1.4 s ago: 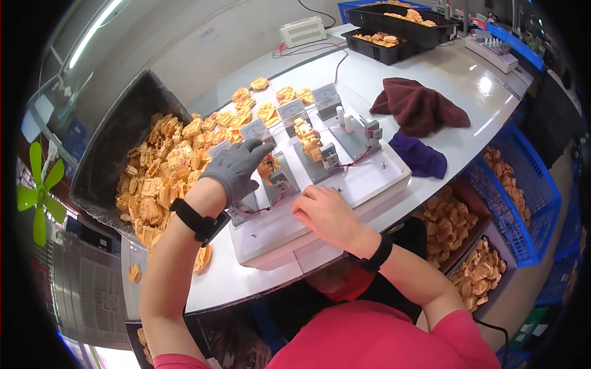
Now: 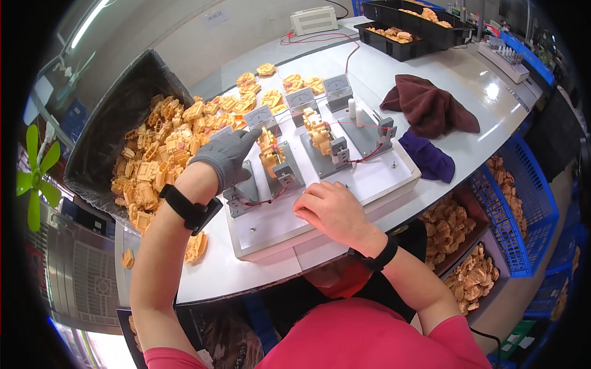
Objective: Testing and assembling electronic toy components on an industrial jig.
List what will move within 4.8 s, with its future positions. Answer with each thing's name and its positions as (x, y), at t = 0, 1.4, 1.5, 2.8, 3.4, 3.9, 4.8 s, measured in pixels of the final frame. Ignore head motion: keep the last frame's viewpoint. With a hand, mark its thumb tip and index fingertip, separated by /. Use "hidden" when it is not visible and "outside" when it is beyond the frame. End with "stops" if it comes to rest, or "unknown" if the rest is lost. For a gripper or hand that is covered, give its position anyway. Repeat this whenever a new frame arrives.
left hand: (242, 176)/(257, 132) (243, 175)/(253, 131) (237, 175)/(247, 131) (243, 177)/(247, 136) (246, 175)/(246, 138) (245, 174)/(245, 139) (264, 169)/(287, 139)
right hand: (299, 213)/(302, 210) (301, 212)/(304, 209) (297, 213)/(300, 209) (302, 210)/(304, 207) (302, 211)/(305, 207) (301, 209)/(305, 206) (288, 200)/(291, 168)

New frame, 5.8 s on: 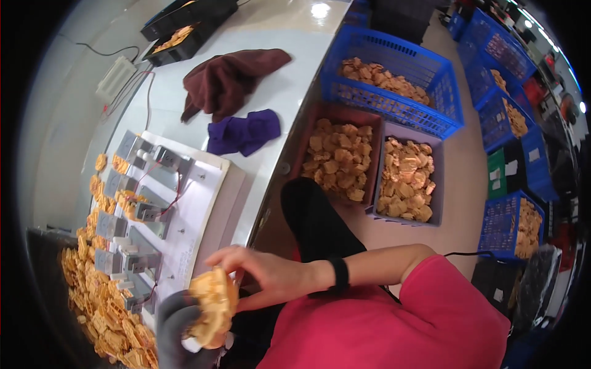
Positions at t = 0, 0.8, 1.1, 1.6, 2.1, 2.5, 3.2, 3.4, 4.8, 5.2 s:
yellow plastic toy gearbox: (129, 204) (129, 204) (129, 204) (129, 204) (129, 204) (129, 204) (129, 204) (129, 204) (119, 214) (288, 245)
left hand: (212, 334)/(194, 304) (198, 313)/(187, 306) (200, 315)/(188, 308) (211, 311)/(197, 307) (211, 314)/(198, 308) (210, 312)/(195, 306) (208, 310)/(193, 306) (207, 308)/(193, 304) (125, 228)/(119, 201) (247, 325)/(215, 292)
right hand: (241, 308)/(214, 260) (389, 184)/(390, 183) (283, 184)/(277, 178) (205, 222)/(200, 219) (202, 225)/(197, 222) (202, 227)/(195, 223) (202, 225)/(197, 223) (204, 224)/(198, 224) (175, 233)/(156, 199) (301, 253)/(288, 240)

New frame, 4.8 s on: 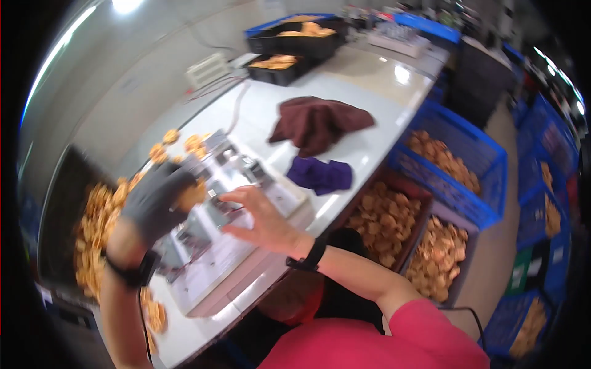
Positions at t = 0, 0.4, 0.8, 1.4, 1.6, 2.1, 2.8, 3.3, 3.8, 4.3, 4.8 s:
yellow plastic toy gearbox: (191, 194) (318, 277) (438, 156) hidden hidden hidden hidden hidden hidden hidden hidden
yellow plastic toy gearbox: (157, 316) (157, 316) (157, 316) (167, 316) (169, 310) (159, 301) (150, 287) (148, 279) (148, 267) (136, 246) (143, 252)
left hand: (185, 206)/(192, 183) (260, 326)/(248, 290) (182, 313)/(173, 305) (177, 323)/(159, 314) (174, 317)/(167, 307) (150, 314)/(159, 293) (140, 298)/(149, 278) (137, 288)/(148, 272) (135, 273)/(145, 266) (145, 250)/(124, 234) (159, 276)/(144, 255)
right hand: (228, 230)/(224, 196) (325, 287)/(316, 273) (442, 158)/(444, 156) (303, 268)/(290, 261) (225, 278)/(208, 261) (179, 267)/(172, 248) (179, 274)/(170, 262) (177, 280)/(167, 263) (177, 284)/(168, 273) (177, 289)/(169, 278) (178, 289)/(176, 276)

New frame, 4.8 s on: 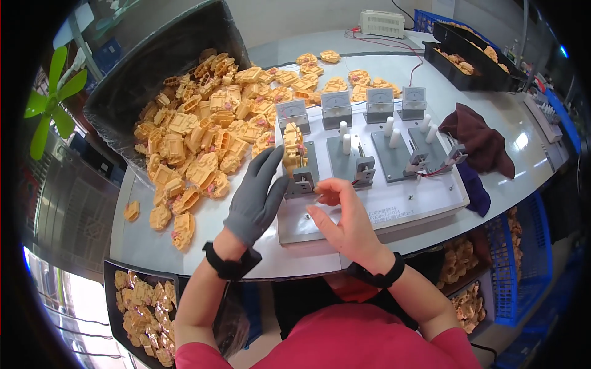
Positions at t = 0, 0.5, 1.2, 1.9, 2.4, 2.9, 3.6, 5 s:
left hand: (284, 181)/(279, 149) (280, 229)/(279, 209) (277, 221)/(275, 199) (273, 221)/(273, 200) (265, 223)/(265, 202) (268, 221)/(268, 199) (287, 233)/(282, 210) (290, 231)/(285, 208)
right hand: (311, 211)/(316, 195) (295, 222)/(298, 219) (291, 211)/(297, 212) (291, 209)/(297, 212) (289, 209)/(296, 210) (290, 209)/(297, 209) (313, 218)/(312, 213) (313, 220)/(314, 215)

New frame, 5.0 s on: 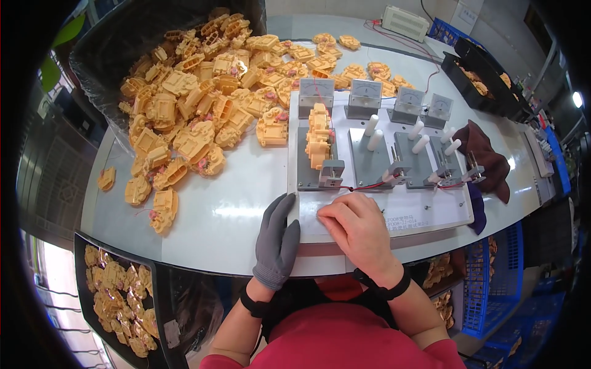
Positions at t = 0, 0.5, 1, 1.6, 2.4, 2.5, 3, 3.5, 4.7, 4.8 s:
yellow plastic toy gearbox: (194, 141) (194, 141) (194, 141) (194, 131) (331, 167) (325, 155) (379, 160) (421, 189) (375, 116) (377, 119)
left hand: (293, 226)/(289, 199) (294, 226)/(291, 198) (277, 204)/(268, 175) (201, 143)/(178, 118) (280, 90)/(344, 107) (288, 85)/(341, 101) (338, 86)/(367, 108) (391, 134)/(379, 150) (356, 123)/(370, 113) (354, 126)/(373, 115)
right hand: (324, 218)/(327, 214) (325, 219)/(327, 213) (328, 217)/(331, 211) (319, 217)/(323, 209) (383, 192)/(394, 166) (379, 195)/(391, 167) (363, 221)/(403, 182) (428, 215)/(415, 175) (382, 203)/(385, 185) (382, 203)/(386, 185)

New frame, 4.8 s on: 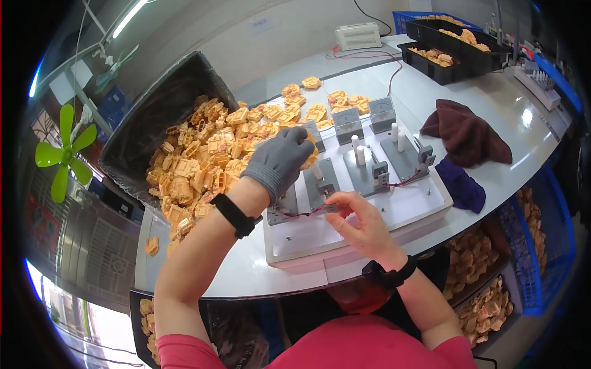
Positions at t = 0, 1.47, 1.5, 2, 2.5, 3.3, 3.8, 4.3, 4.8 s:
yellow plastic toy gearbox: (307, 154) (318, 166) (318, 166) (318, 166) (318, 166) (318, 167) (306, 169) (315, 167) (314, 168)
left hand: (298, 165)/(308, 151) (271, 255)/(272, 243) stops
right hand: (328, 218)/(329, 203) (349, 228)/(348, 224) (350, 227)/(348, 222) (353, 224)/(352, 220) (349, 200)/(352, 194) (315, 178)/(316, 145) (323, 173)/(326, 152) (313, 175)/(319, 163) (247, 301)/(240, 291)

